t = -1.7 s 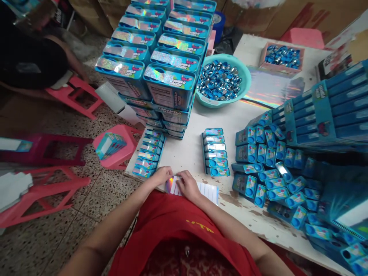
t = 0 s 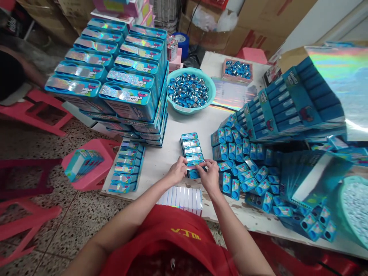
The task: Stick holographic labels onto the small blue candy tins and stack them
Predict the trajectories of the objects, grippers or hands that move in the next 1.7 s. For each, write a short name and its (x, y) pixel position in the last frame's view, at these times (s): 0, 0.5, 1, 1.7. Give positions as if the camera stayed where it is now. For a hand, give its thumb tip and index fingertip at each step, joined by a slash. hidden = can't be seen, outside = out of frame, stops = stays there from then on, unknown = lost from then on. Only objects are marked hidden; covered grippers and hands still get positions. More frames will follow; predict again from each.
holographic label sheet: (180, 199) (180, 199) (180, 199) (172, 206)
left hand: (186, 167)/(187, 164) (184, 167)/(183, 163) (177, 164)/(178, 163) (164, 199)/(164, 189)
right hand: (198, 164)/(199, 167) (198, 163)/(204, 157) (202, 166)/(200, 162) (190, 201)/(189, 199)

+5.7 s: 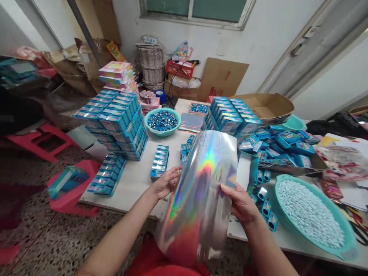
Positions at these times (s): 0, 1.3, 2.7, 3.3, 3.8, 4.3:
holographic label sheet: (200, 195) (118, 240) (115, 231) (151, 214) (155, 204) (154, 203)
left hand: (181, 173)/(183, 169) (132, 210)/(135, 194) (118, 227)/(125, 226) (143, 211)/(147, 208) (163, 195)/(163, 200) (164, 194)/(164, 200)
right hand: (219, 186)/(213, 181) (147, 206)/(151, 211) (133, 204)/(138, 197) (168, 203)/(167, 204) (168, 200)/(167, 192) (169, 201)/(167, 195)

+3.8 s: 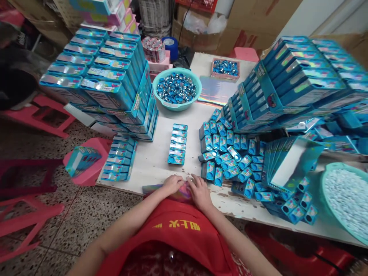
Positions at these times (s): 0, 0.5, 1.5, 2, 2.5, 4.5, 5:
blue display tray filled with candy tins: (178, 144) (178, 144) (178, 144) (178, 144) (178, 144) (89, 161) (107, 141)
holographic label strip: hidden hidden (174, 162) (174, 160) (175, 159) (87, 181) hidden
left hand: (183, 181)/(183, 185) (183, 180)/(183, 184) (170, 162)/(169, 169) (166, 157)/(165, 163) (170, 156)/(167, 165) (92, 154)/(100, 155) unknown
right hand: (189, 186)/(186, 178) (190, 188)/(188, 182) (176, 161)/(179, 164) (176, 157)/(177, 160) (177, 158)/(184, 159) (95, 158)/(122, 150) (91, 165)/(116, 140)

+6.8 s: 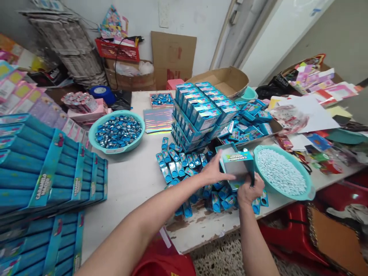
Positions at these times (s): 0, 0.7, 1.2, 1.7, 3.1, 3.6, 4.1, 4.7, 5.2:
blue display tray with white inside: (238, 166) (135, 206) (127, 209) (127, 209) (127, 209) (128, 210) (132, 210) (134, 206) (136, 205)
pair of small blue candy tins: hidden (183, 204) (181, 200) (156, 212) (126, 188) (126, 184) stops
pair of small blue candy tins: hidden hidden (193, 192) (190, 196) (126, 214) (128, 210) (126, 204) (129, 196) (129, 197)
left hand: (233, 175)/(221, 151) (127, 192)/(116, 188) (184, 214)/(181, 190) (156, 218)/(151, 193) (127, 197)/(128, 180) (133, 216)/(131, 200) (135, 211)/(142, 197) (133, 207)/(144, 196) (171, 196)/(171, 185)
right hand: (249, 175)/(249, 171) (202, 207)/(201, 196) (195, 197)/(190, 184) (196, 195)/(189, 187) (136, 217)/(125, 202) (150, 214)/(144, 198) (153, 211)/(145, 199) (152, 209)/(146, 196) (184, 185)/(181, 181)

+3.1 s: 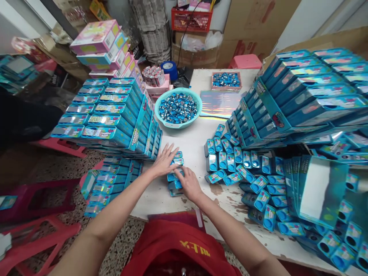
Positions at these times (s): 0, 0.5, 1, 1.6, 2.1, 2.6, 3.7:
blue display tray with white inside: (175, 184) (177, 176) (178, 177) (180, 175) (181, 175) (181, 175) (180, 172)
pair of small blue candy tins: (175, 179) (178, 177) (177, 171) (180, 166) stops
pair of small blue candy tins: (223, 177) (223, 177) (223, 177) (223, 177) (223, 175) (217, 184) (182, 182)
left hand: (177, 166)/(180, 152) (178, 183)/(179, 169) (180, 180)/(187, 171) (179, 175)/(188, 171) (215, 183)/(217, 172) (214, 197)/(221, 182) (181, 186)/(186, 170)
right hand: (180, 185)/(174, 169) (190, 188)/(187, 173) (192, 186)/(187, 173) (191, 184)/(188, 171) (232, 179)/(230, 174) (225, 182)/(223, 173) (190, 184)/(187, 174)

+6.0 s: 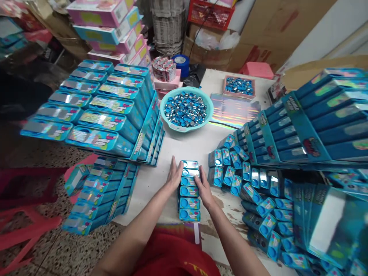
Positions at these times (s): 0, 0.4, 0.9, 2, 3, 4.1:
blue display tray with white inside: (190, 195) (190, 194) (191, 195) (188, 192) (185, 189) (187, 187)
pair of small blue candy tins: (190, 209) (190, 207) (191, 210) (188, 208) (184, 203) (184, 199)
left hand: (186, 161)/(180, 152) (193, 167)/(193, 157) (191, 165)/(191, 157) (181, 181)/(185, 176) (184, 193)/(173, 176) (183, 172)/(175, 163)
right hand: (196, 173)/(200, 164) (196, 168)/(198, 161) (196, 174)/(194, 166) (195, 190)/(196, 178) (191, 201)/(198, 183) (184, 209)/(202, 185)

